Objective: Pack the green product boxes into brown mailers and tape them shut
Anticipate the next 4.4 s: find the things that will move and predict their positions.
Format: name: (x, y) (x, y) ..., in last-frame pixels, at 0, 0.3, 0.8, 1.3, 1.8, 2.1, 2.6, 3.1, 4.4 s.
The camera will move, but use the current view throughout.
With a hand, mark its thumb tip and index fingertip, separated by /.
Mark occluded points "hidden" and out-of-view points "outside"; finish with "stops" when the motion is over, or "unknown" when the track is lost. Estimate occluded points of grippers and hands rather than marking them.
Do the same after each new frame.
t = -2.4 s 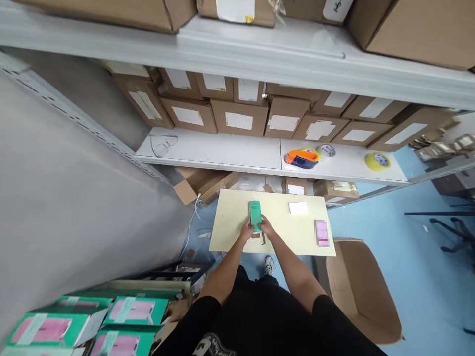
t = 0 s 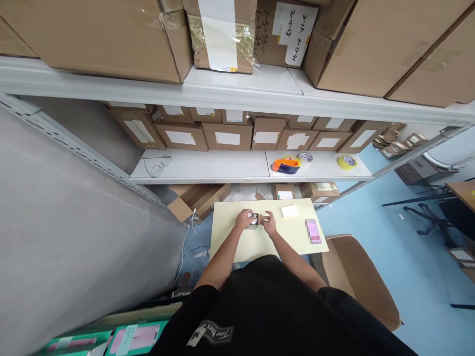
pale blue tumbler: (254, 218) (254, 218) (253, 218) (258, 203) (258, 207) (261, 199) (263, 195) (265, 193) (260, 202)
left hand: (253, 218)/(254, 213) (250, 220)/(252, 211) (254, 229)/(252, 215) unknown
right hand: (262, 219)/(264, 213) (260, 220)/(258, 217) (251, 226)/(254, 219) (260, 195)/(270, 193) (262, 195)/(264, 190) (263, 216)/(266, 186) (265, 215)/(272, 185) (266, 213)/(278, 184) (259, 217)/(268, 193)

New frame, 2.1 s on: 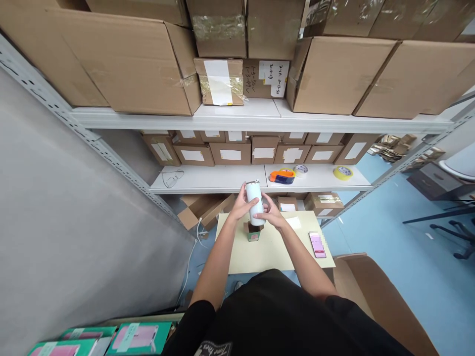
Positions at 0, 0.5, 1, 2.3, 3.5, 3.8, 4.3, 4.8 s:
pale blue tumbler: (255, 203) (257, 200) (259, 199) (257, 208) (254, 227) (254, 227) hidden hidden
left hand: (257, 198)/(247, 182) (260, 193)/(247, 177) (264, 193)/(251, 176) (259, 202)/(256, 185) (252, 226)/(252, 223) (251, 225)/(250, 223) (253, 229)/(253, 221) (252, 234)/(254, 228)
right hand: (255, 217)/(261, 193) (258, 217)/(266, 192) (259, 215)/(272, 191) (255, 223)/(265, 201) (261, 226)/(264, 229) (259, 227)/(260, 226) (256, 233)/(257, 228) (259, 231)/(261, 229)

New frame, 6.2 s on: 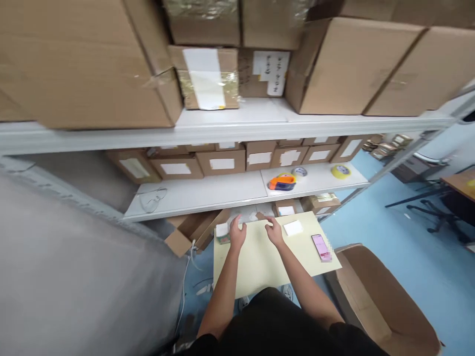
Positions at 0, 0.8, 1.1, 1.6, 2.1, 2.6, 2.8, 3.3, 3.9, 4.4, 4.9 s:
orange and blue tape dispenser: (282, 182) (279, 181) (279, 183) (283, 190) (294, 231) (301, 250) (302, 249) stops
left hand: (242, 224)/(241, 215) (272, 217)/(271, 208) (267, 219)/(268, 211) (258, 222)/(260, 214) (263, 232)/(265, 224) (277, 262)/(275, 252) (278, 268)/(276, 258) (258, 350)/(249, 330) unknown
right hand: (266, 225)/(264, 217) (289, 186)/(283, 176) (293, 189)/(286, 184) (294, 201)/(289, 193) (304, 243)/(300, 236) (311, 260)/(304, 251) (311, 264)/(304, 250) (280, 270)/(273, 255) unknown

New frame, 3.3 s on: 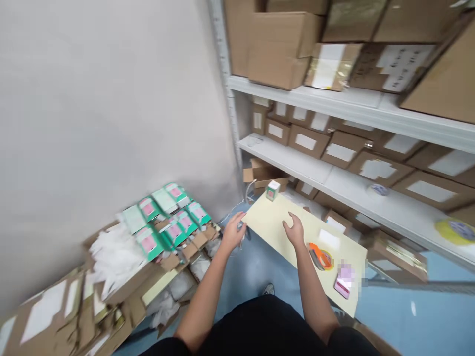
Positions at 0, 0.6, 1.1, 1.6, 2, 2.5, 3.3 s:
brown cardboard mailer: (39, 321) (39, 321) (39, 321) (46, 346) outside outside (233, 264)
left hand: (244, 224)/(247, 214) (34, 336)/(26, 317) outside outside outside outside (197, 268)/(209, 243)
right hand: (284, 222)/(288, 213) (99, 285)/(96, 269) (37, 320)/(27, 309) (54, 352)/(44, 344) (43, 347)/(60, 316) (22, 346)/(56, 312) (255, 300)/(262, 280)

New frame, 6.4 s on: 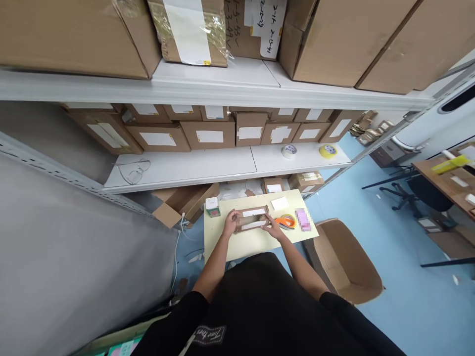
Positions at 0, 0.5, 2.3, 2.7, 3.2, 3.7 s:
right hand: (262, 226)/(263, 215) (260, 226)/(267, 215) (288, 226)/(287, 220) (287, 229)/(286, 227) (289, 230)/(285, 223) (282, 226)/(279, 219)

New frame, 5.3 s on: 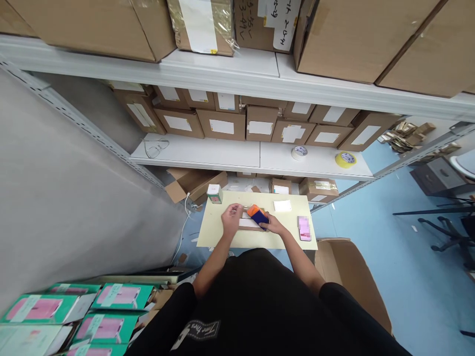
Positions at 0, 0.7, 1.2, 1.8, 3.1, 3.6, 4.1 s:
orange and blue tape dispenser: (258, 216) (259, 218) (258, 217) (263, 220) (289, 226) (290, 231) (290, 231)
brown cardboard mailer: (249, 222) (249, 222) (249, 222) (250, 221) (254, 219) (254, 220) (252, 212)
left hand: (240, 207)/(241, 206) (227, 213)/(227, 217) (236, 220)/(233, 218) (241, 229)/(245, 213) (242, 226)/(243, 213) (247, 219)/(239, 212) (244, 216)/(238, 209)
right hand: (260, 224)/(259, 217) (258, 219)/(264, 220) (257, 219)/(264, 220) (259, 222)/(268, 220) (283, 228)/(285, 229) (264, 220)/(267, 219) (264, 216)/(268, 213)

